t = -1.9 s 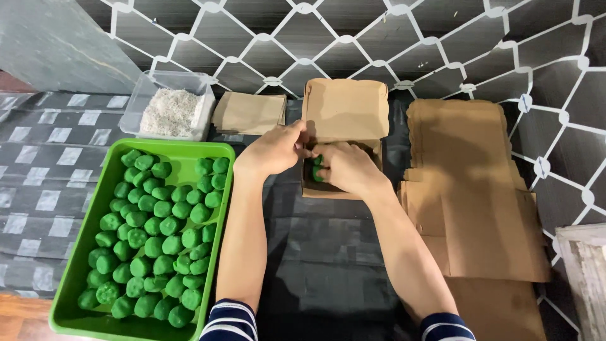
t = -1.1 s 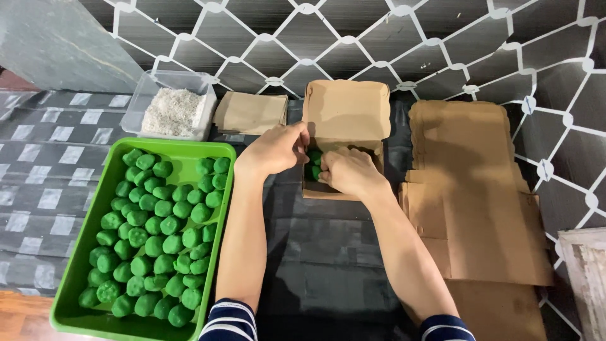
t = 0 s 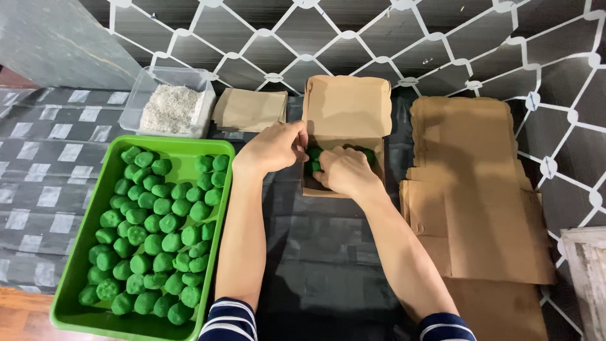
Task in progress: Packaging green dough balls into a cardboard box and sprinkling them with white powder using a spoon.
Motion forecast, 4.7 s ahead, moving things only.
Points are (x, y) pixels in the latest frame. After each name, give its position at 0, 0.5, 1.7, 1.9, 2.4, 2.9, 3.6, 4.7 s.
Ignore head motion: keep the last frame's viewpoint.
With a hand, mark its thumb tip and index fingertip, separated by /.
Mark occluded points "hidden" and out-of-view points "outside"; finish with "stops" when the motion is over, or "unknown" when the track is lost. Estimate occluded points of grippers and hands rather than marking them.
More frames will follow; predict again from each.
green dough ball: (204, 164) (204, 164) (204, 164) (204, 164) (204, 164) (204, 164) hidden (354, 122)
left hand: (292, 154)/(303, 155) (296, 155)/(307, 147) (311, 160)/(302, 152) (311, 161)/(303, 152) (306, 158)/(302, 152) (304, 151)/(294, 144) (202, 155)/(195, 151) (349, 111)/(346, 104)
right hand: (319, 170)/(334, 176) (338, 161)/(348, 168) (322, 169)/(333, 176) (322, 171)/(333, 178) (319, 172)/(331, 172) (330, 162)/(336, 158) (391, 134)/(398, 113) (352, 156)/(353, 98)

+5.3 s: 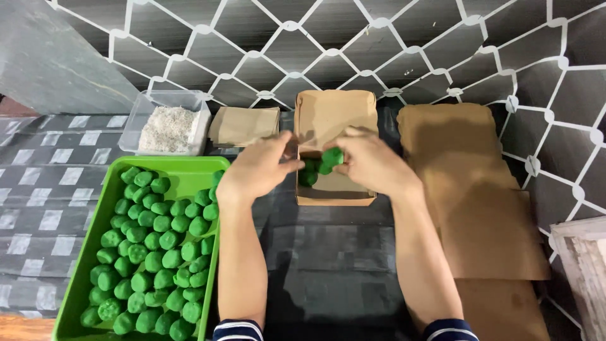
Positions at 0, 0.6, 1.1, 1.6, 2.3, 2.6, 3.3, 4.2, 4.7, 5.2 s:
green dough ball: (332, 157) (324, 182) (324, 185) (327, 183) (326, 183) (322, 183) (320, 176) (323, 177) stops
left hand: (299, 161)/(295, 149) (300, 170)/(288, 165) (294, 167)/(288, 163) (290, 165)/(288, 160) (286, 168)/(289, 163) (290, 168)/(289, 164) (281, 168)/(290, 151) (288, 170)/(289, 156) (286, 167)/(288, 162) (216, 154)/(210, 163)
right hand: (338, 166)/(326, 147) (331, 188)/(329, 174) (326, 188)/(328, 179) (336, 186)/(339, 181) (334, 185)/(324, 178) (325, 191)/(330, 182) (321, 186)/(324, 161) (330, 186)/(333, 171) (329, 185)/(330, 168) (360, 158)/(357, 134)

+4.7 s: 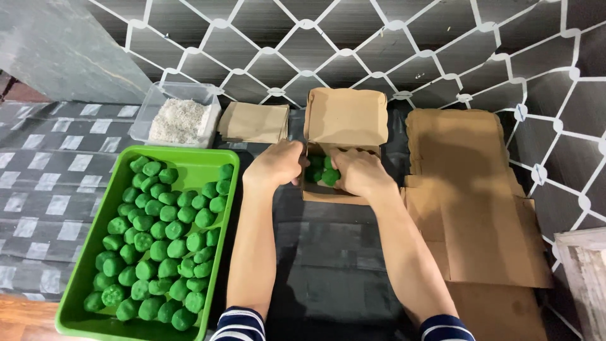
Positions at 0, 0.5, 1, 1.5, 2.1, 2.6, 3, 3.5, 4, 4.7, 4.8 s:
green dough ball: (225, 171) (227, 170) (228, 169) (227, 163) (351, 151) (358, 149) (355, 139) (356, 129) (354, 132) (363, 125) (363, 129)
left hand: (294, 164)/(296, 159) (226, 148)/(219, 156) (226, 156)/(218, 167) (221, 165)/(223, 158) (348, 162)/(355, 137) (352, 165)/(351, 131) (351, 139)/(350, 120) (344, 118)/(341, 113) (345, 120)/(342, 114) (200, 105)/(167, 93) (216, 95)/(203, 89)
right hand: (337, 184)/(338, 168) (371, 158)/(368, 134) (372, 158)/(367, 134) (377, 160)/(373, 133) (358, 179)/(352, 136) (356, 165)/(365, 134) (353, 153)/(356, 117) (358, 138)/(354, 110) (360, 140)/(361, 105) (359, 141)/(355, 113) (356, 146)/(352, 117)

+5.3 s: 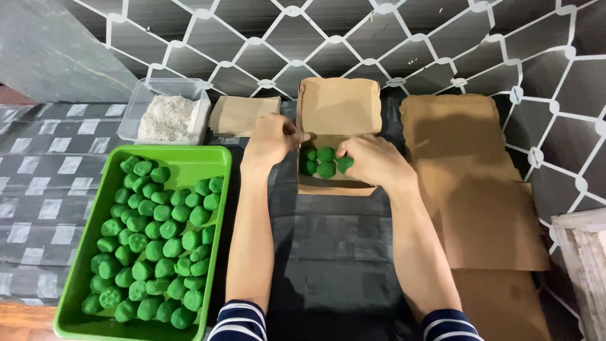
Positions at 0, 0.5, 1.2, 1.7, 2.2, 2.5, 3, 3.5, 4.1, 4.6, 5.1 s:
green dough ball: (141, 183) (141, 183) (141, 183) (141, 183) (141, 183) hidden hidden hidden hidden (200, 137) (342, 134)
left hand: (307, 136)/(301, 141) (305, 152)/(299, 153) (301, 155)/(300, 155) (305, 158)/(299, 157) (302, 147)/(299, 149) (179, 134)/(174, 135) (148, 180)/(149, 168) (148, 185)/(145, 177) (134, 179)/(140, 165) (200, 143)/(202, 112) (345, 144)/(351, 96)
right hand: (348, 170)/(343, 155) (354, 166)/(351, 162) (345, 163)/(348, 164) (352, 169)/(349, 159) (339, 161)/(341, 152) (339, 161)/(339, 139) (345, 164)/(340, 135) (347, 164)/(343, 134) (348, 163)/(342, 133) (335, 162)/(331, 136) (338, 153)/(328, 115)

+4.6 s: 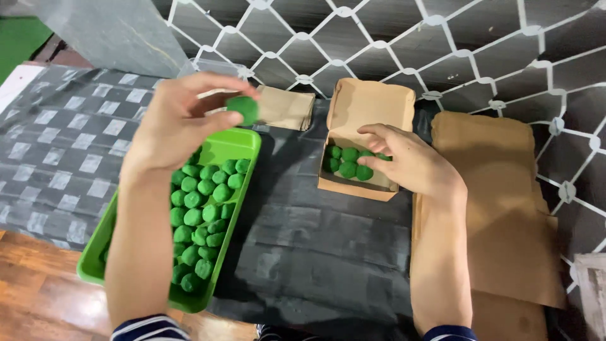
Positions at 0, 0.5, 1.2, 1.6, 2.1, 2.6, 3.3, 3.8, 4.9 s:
green dough ball: (242, 111) (374, 131) (377, 166) (378, 169) (380, 173) (382, 176) (382, 175) (382, 175) (361, 133)
left hand: (241, 118)/(248, 89) (373, 141)/(387, 96) (356, 156)/(354, 153) (358, 171)/(356, 165) (352, 166)/(355, 162) (364, 167)/(370, 167) (360, 166)/(366, 164) (362, 167)/(365, 158) (351, 149)/(369, 131)
right hand: (359, 159)/(359, 135) (364, 149)/(361, 112) (384, 175)/(389, 170) (386, 168)/(379, 168) (386, 170)/(378, 163) (396, 144)/(404, 139) (395, 158)/(394, 153) (392, 159)/(393, 152) (392, 153)/(396, 137)

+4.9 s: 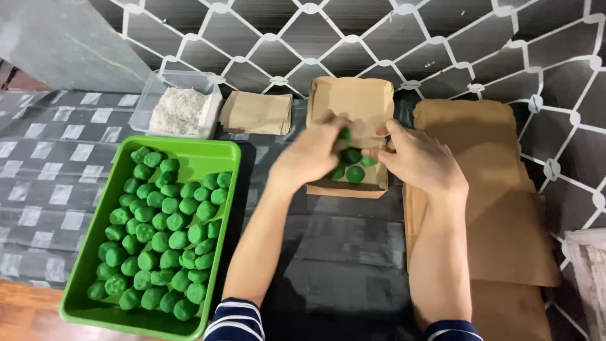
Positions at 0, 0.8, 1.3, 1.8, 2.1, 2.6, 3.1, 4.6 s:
green dough ball: (343, 135) (205, 156) (206, 158) (206, 161) stops
green dough ball: (224, 179) (224, 179) (223, 180) (233, 131) (318, 118) (358, 126) (366, 164) (367, 171)
left hand: (335, 152)/(351, 131) (203, 169)/(205, 161) (218, 173)/(221, 163) (223, 136)/(238, 122) (314, 108)/(315, 108) (351, 125)/(352, 129) (347, 170)/(343, 164) (349, 176)/(348, 164)
right hand: (376, 154)/(379, 136) (358, 166)/(356, 168) (361, 169)/(354, 159) (358, 169)/(356, 160) (329, 148)/(328, 106) (363, 132)/(350, 115) (367, 172)/(367, 158) (378, 161)/(381, 158)

